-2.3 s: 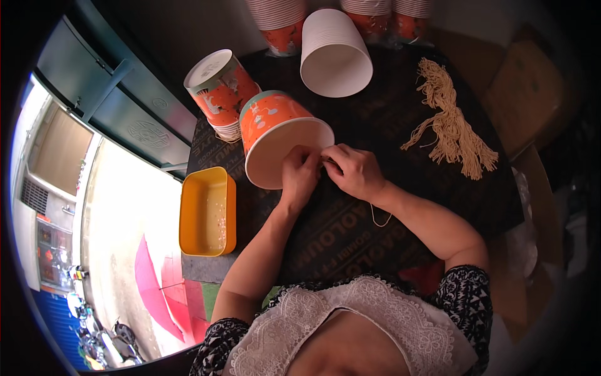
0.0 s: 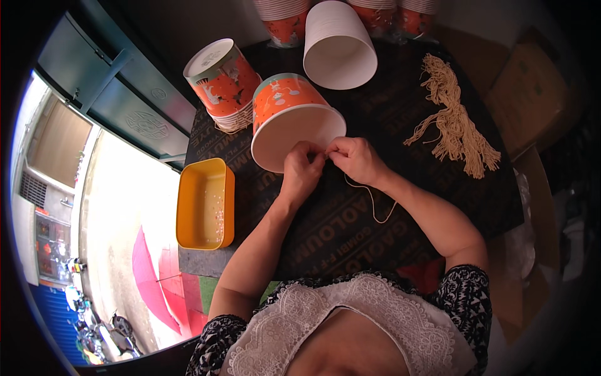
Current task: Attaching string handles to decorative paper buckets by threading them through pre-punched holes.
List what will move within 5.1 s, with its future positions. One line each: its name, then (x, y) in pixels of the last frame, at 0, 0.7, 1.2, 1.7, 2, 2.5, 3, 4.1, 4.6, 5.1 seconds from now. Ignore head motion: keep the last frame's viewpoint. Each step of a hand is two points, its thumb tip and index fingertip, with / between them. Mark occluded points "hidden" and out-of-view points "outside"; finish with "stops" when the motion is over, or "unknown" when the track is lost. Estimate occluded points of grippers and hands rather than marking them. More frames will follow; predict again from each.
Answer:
orange decorated paper bucket: (296, 123) (301, 120) (297, 118) (293, 116) (300, 121) (297, 138) (253, 89) (242, 106) (253, 113) (245, 115)
beige string handle: (370, 193) (371, 194) (371, 197) (369, 194) (369, 188) (377, 188) (334, 102) (305, 159) (306, 167) (306, 181)
left hand: (321, 156)/(320, 156) (324, 153)/(322, 156) (316, 155)/(315, 158) (309, 152)/(306, 155) (326, 167)/(318, 166) (290, 165)/(264, 164) (248, 127)/(264, 126) (253, 134)/(261, 129) (265, 142)/(275, 134) (268, 144)/(287, 139)
right hand: (331, 152)/(330, 150) (330, 151)/(330, 151) (341, 158)/(336, 157) (333, 157)/(346, 163) (338, 130)/(347, 139) (338, 119)/(336, 111) (338, 116)/(340, 97) (359, 97)/(346, 109) (357, 93)/(348, 87) (332, 123)/(329, 136)

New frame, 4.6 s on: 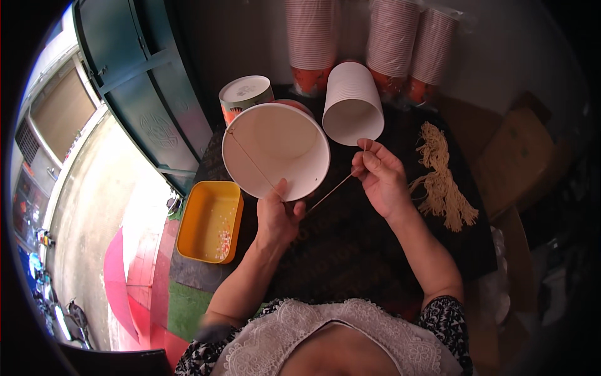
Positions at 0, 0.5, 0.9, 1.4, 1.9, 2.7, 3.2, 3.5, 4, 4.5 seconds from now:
orange decorated paper bucket: (276, 151) (271, 151) (282, 153) (290, 152) (292, 152) (292, 154) (298, 159) (298, 174) (293, 181) (289, 186)
beige string handle: (315, 206) (314, 217) (304, 225) (308, 229) (309, 229) (307, 226) (307, 219) (309, 228) (315, 233) (317, 233)
left hand: (283, 179)/(290, 174) (285, 180)/(302, 179) (292, 187)/(310, 191) (298, 190)/(316, 197) (300, 193)/(318, 196) (301, 192)/(322, 195) (305, 192)/(318, 192) (334, 221)/(339, 230) (321, 205)/(319, 202) (324, 206)/(322, 207)
right hand: (368, 153)/(361, 146) (346, 173)/(341, 183) (326, 196)/(331, 203) (327, 202)/(329, 207) (326, 204)/(327, 206) (328, 198)/(329, 203) (337, 186)/(340, 197) (336, 188)/(341, 200) (330, 201)/(331, 210) (330, 204)/(331, 211)

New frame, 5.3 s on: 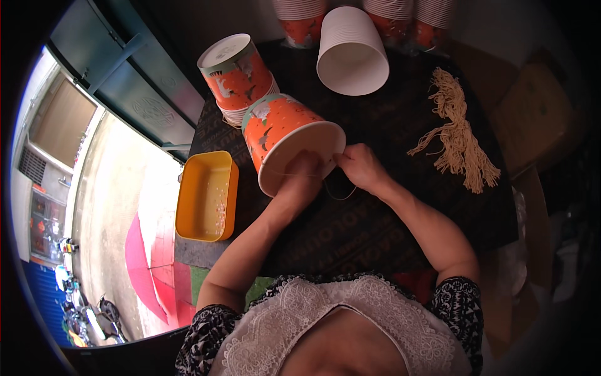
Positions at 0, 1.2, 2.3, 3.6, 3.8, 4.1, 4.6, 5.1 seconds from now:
beige string handle: (327, 188) (328, 186) (332, 176) (328, 177) (328, 177) (322, 195) stops
left hand: (320, 167)/(323, 163) (325, 167)/(323, 168) (330, 155)/(334, 162) (337, 171)/(337, 167) (335, 171)/(335, 167) (332, 167)/(329, 164) stops
right hand: (335, 155)/(339, 163) (336, 155)/(339, 165) (339, 155)/(344, 166) (339, 164)/(337, 172) (334, 171)/(335, 173) (332, 200)/(338, 199) (345, 161)/(338, 149) (340, 164)/(339, 160)

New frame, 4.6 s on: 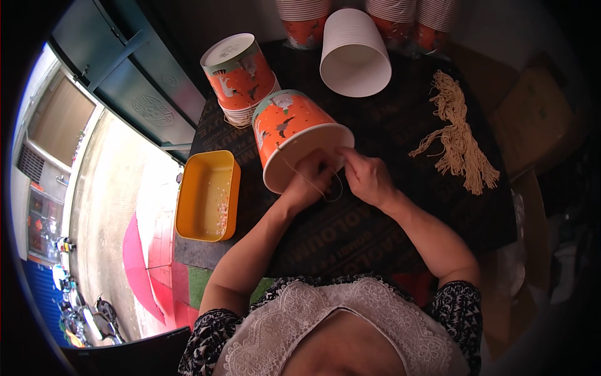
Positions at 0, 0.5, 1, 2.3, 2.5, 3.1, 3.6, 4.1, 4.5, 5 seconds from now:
orange decorated paper bucket: (301, 139) (300, 138) (298, 140) (304, 136) (303, 136) (308, 132) (310, 129) (311, 127) (308, 128) (296, 132)
beige string handle: (323, 195) (323, 194) (321, 189) (323, 193) (322, 191) (317, 195) (314, 194) (314, 194) (311, 187) (305, 179)
left hand: (332, 170)/(333, 166) (333, 168)/(331, 163) (331, 166)/(329, 168) (333, 167)/(334, 158) (331, 165)/(331, 156) (330, 167)/(330, 161) (329, 166)/(328, 159) (332, 165)/(327, 159) (325, 163)/(325, 159) (316, 156)/(315, 156)
right hand: (348, 162)/(341, 149) (342, 165)/(342, 160) (341, 168)/(340, 165) (343, 163)/(337, 156) (342, 164)/(336, 155) (342, 157)/(334, 152) (343, 157)/(340, 155) (341, 161)/(338, 157) (341, 165)/(342, 162) (347, 171)/(338, 165)

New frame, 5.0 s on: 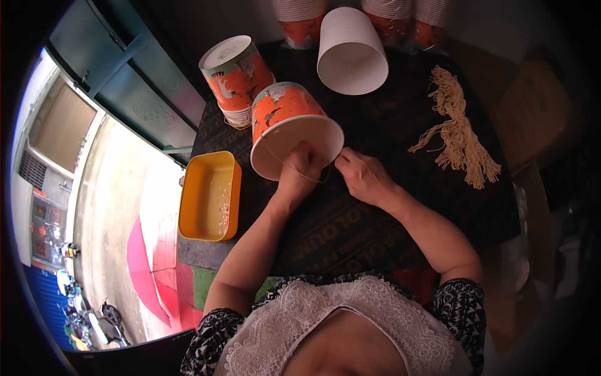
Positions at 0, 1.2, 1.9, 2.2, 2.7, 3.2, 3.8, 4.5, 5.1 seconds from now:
orange decorated paper bucket: (296, 131) (298, 129) (295, 131) (295, 135) (298, 136) (301, 133) (283, 135) stops
beige string handle: (306, 177) (308, 180) (328, 153) (324, 158) (326, 159) (327, 155) (323, 186) (309, 184) (308, 183)
left hand: (317, 154)/(316, 154) (327, 152)/(323, 157) (326, 152)/(326, 154) (326, 154)/(327, 156) (330, 160)/(329, 162) (337, 170)/(343, 164) (318, 151)/(317, 155) (319, 153)/(318, 154) (323, 154)/(321, 156)
right hand: (348, 168)/(339, 162) (335, 175)/(333, 164) (342, 162)/(345, 160) (344, 172)/(341, 161) (342, 170)/(346, 167) (343, 162)/(348, 160) (344, 191)/(342, 184) (404, 367)/(406, 237) (477, 369)/(486, 302)

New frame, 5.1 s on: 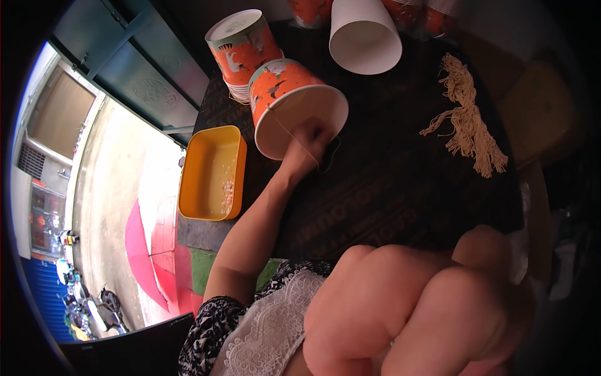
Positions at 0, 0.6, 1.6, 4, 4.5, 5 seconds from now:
right hand: (512, 354)/(523, 283) outside/(496, 339) (365, 152)/(365, 158) unknown

